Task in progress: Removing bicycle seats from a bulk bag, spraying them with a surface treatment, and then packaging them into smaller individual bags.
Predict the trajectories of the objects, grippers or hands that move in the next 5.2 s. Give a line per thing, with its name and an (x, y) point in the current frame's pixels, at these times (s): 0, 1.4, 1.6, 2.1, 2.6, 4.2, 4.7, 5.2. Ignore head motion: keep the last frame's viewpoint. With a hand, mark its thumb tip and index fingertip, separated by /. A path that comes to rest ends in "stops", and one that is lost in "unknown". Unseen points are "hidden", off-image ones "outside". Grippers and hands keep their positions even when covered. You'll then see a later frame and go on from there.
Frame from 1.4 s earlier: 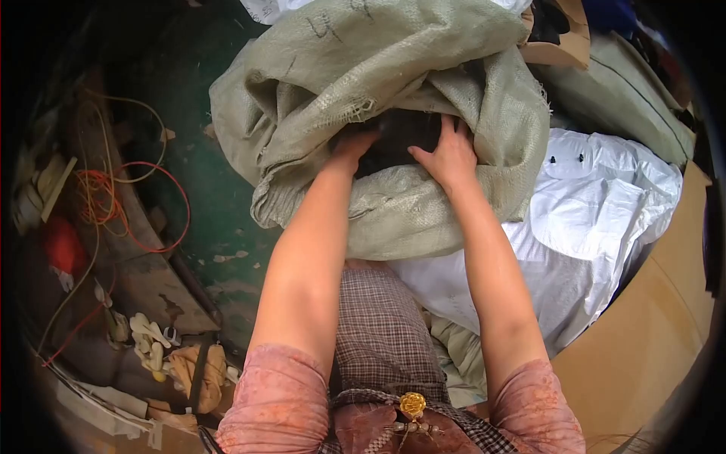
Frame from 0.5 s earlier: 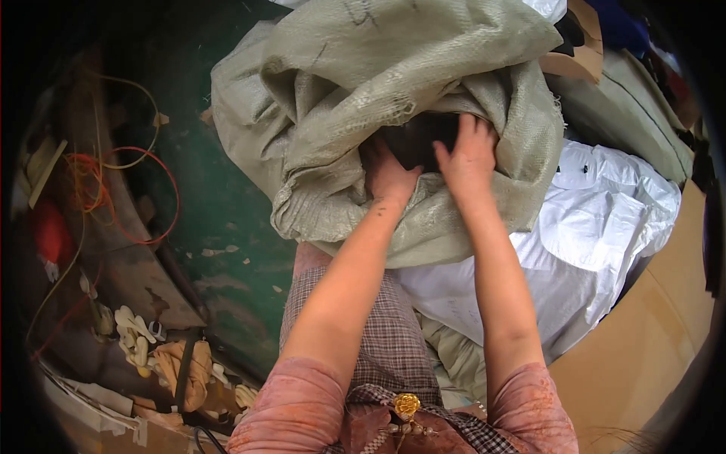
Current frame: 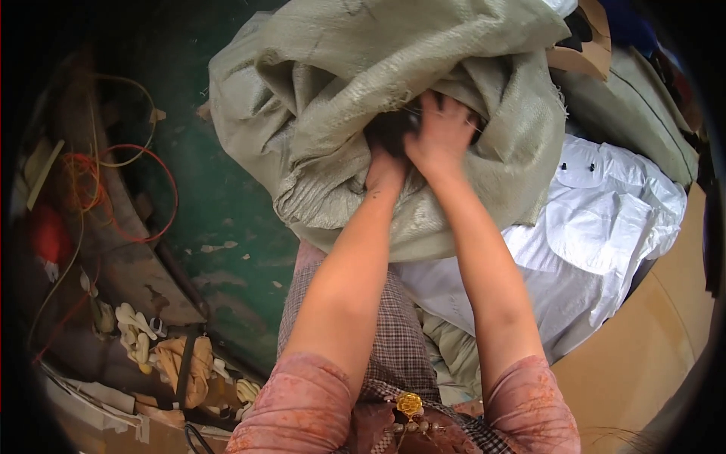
green woven sack: (386, 119) outside hidden (338, 73) (338, 73) (338, 73) (338, 73) (201, 305)
bunch of black seat shells: hidden (364, 367) outside outside outside (153, 442) (169, 348) (174, 354)
bunch of black seat shells: (397, 127) (547, 373) outside hidden hidden outside hidden hidden
left hand: (402, 142)/(371, 121) (307, 379)/(277, 345) outside outside outside (159, 449)/(151, 439) (183, 367)/(183, 362) (191, 370)/(190, 368)
right hand: (411, 130)/(423, 89) (597, 377)/(621, 352) unknown

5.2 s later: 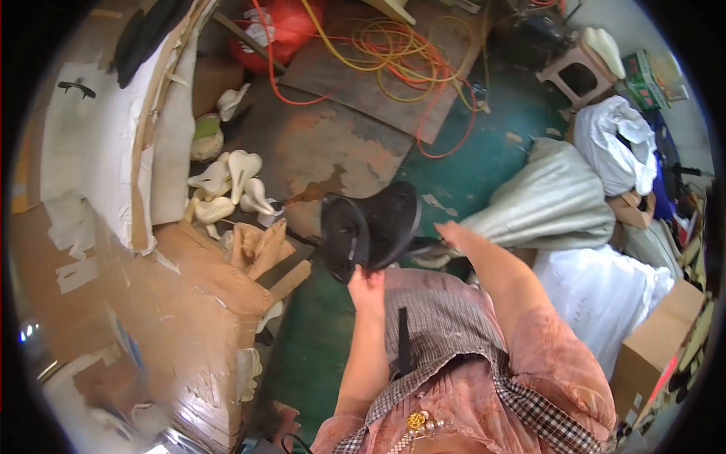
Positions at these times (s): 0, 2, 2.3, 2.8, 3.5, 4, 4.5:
green woven sack: (539, 204) (529, 203) (538, 214) (522, 219) (532, 198) (545, 205) (571, 195)
black bicycle seat shell: hidden (521, 231) (477, 247) (480, 250) (517, 279) (486, 291) (565, 286)
left hand: (357, 263)/(362, 260) (531, 154)/(532, 151) (470, 239)/(460, 229) (470, 248)/(468, 243) (502, 271)/(500, 263) (493, 270)/(497, 267) (548, 271)/(549, 259)
right hand: (432, 222)/(438, 233) (577, 180)/(578, 182) (529, 207)/(530, 203) (533, 217)/(531, 210) (572, 255)/(570, 247) (606, 195)/(604, 186) (607, 228)/(607, 211)

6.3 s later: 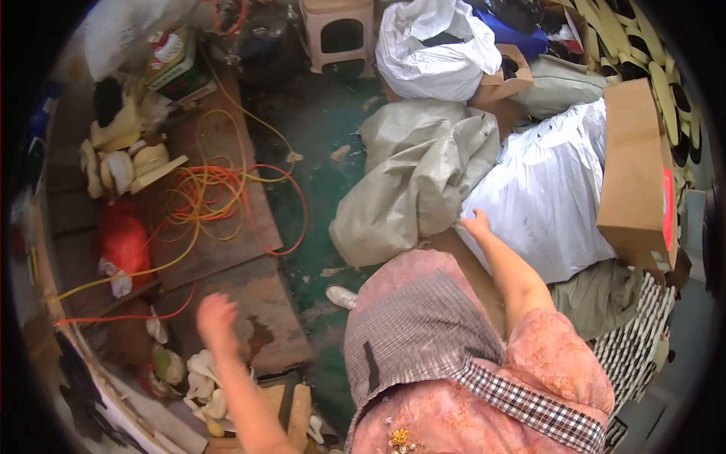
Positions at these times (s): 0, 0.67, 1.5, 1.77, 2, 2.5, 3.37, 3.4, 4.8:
green woven sack: (414, 176) (422, 119) (430, 161) (433, 171) (433, 174) (433, 173) (444, 166) (442, 168) (448, 181)
left hand: (222, 318)/(215, 308) (354, 72)/(328, 60) (414, 204)/(413, 207) (404, 183)/(404, 181) (424, 184)/(424, 185) (399, 160)/(384, 156) (382, 128)/(387, 129) (380, 132)/(380, 132) (404, 143)/(391, 142)
right hand: (453, 219)/(465, 207) (466, 85)/(467, 77) (449, 169)/(440, 165) (445, 188)/(442, 187) (441, 165)/(431, 164) (439, 145)/(434, 144) (420, 118)/(420, 111) (419, 125)/(418, 121) (433, 137)/(435, 123)

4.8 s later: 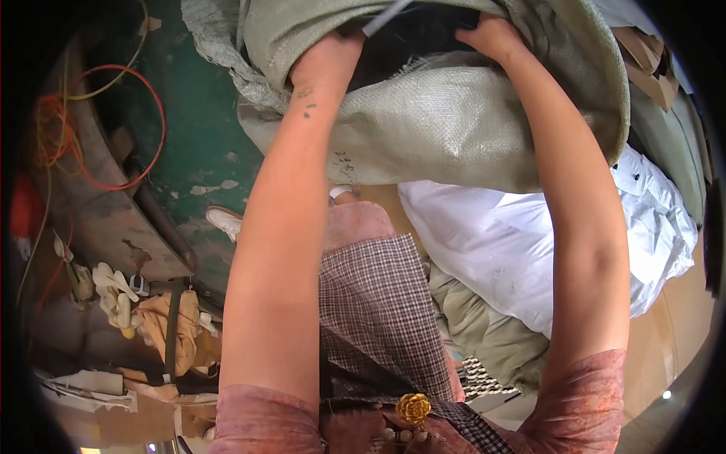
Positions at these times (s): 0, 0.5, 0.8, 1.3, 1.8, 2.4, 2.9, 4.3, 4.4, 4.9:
green woven sack: (431, 96) (408, 89) (404, 83) (415, 110) (310, 87) stops
bunch of black seat shells: hidden (337, 88) (324, 95) (402, 264) (296, 442) outside outside hidden hidden hidden
bunch of black seat shells: hidden (402, 67) (383, 81) (534, 218) (538, 287) (360, 397) (170, 420) hidden hidden hidden
glossy black bicycle seat shell: hidden hidden hidden hidden hidden hidden (113, 185) (113, 185) (113, 185) (132, 145)
left hand: (359, 22)/(328, 9) (327, 31)/(283, 12) (313, 28)/(281, 29) (367, 267)/(322, 292) (353, 452)/outside outside outside unknown
right hand: (447, 30)/(468, 6) (408, 86)/(433, 48) (419, 110)/(418, 86) (597, 300)/(607, 262) (582, 365)/(591, 345) outside outside unknown

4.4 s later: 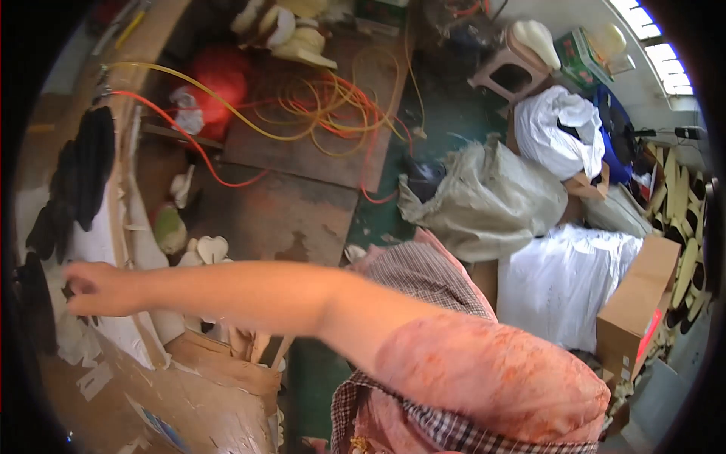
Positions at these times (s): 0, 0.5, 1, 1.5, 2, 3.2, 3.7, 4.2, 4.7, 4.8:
glossy black bicycle seat shell: (423, 179) (406, 179) (446, 203) (568, 208) (129, 351) (97, 332) (127, 361) (94, 326) stops
metal spray gun with hoses: (102, 83) (102, 83) (102, 83) (102, 83) (102, 83) (102, 83) (105, 87) (88, 98) stops
right hand: (81, 312)/(69, 276) (402, 177)/(406, 170) (447, 209)/(451, 205) (576, 171)/(578, 173) (103, 294)/(102, 294) unknown

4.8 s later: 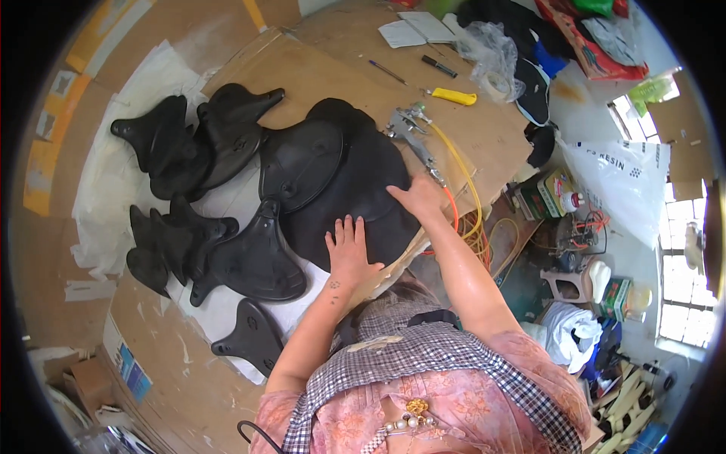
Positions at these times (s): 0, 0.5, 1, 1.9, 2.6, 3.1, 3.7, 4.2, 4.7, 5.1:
glossy black bicycle seat shell: (252, 338) (252, 338) (252, 338) (252, 338) (252, 338) (252, 338) (263, 329) (218, 336) (204, 329) (206, 368)
stack of black seat covers: (354, 193) (322, 195) (330, 219) (415, 177) (484, 75) (493, 72) stops
metal spray gun with hoses: (408, 129) (408, 129) (408, 129) (408, 129) (408, 129) (408, 129) (436, 165) (313, 358) (244, 362) (203, 327)
left hand: (378, 268)/(360, 220) (325, 260)/(322, 228) (318, 218)/(322, 212) (393, 118)/(393, 116) (357, 141)/(347, 142) (217, 284)/(216, 275) (262, 369)/(261, 368) (226, 372)/(224, 369) (209, 361)/(208, 356) (208, 381)/(211, 378)
right hand: (393, 191)/(413, 183) (323, 223)/(328, 214) (368, 210)/(375, 206) (451, 166)/(439, 132) (507, 79)/(512, 60) (410, 173)/(407, 154) (432, 181)/(426, 154) (338, 362)/(295, 346) (263, 367)/(232, 351) (219, 342)/(202, 310)

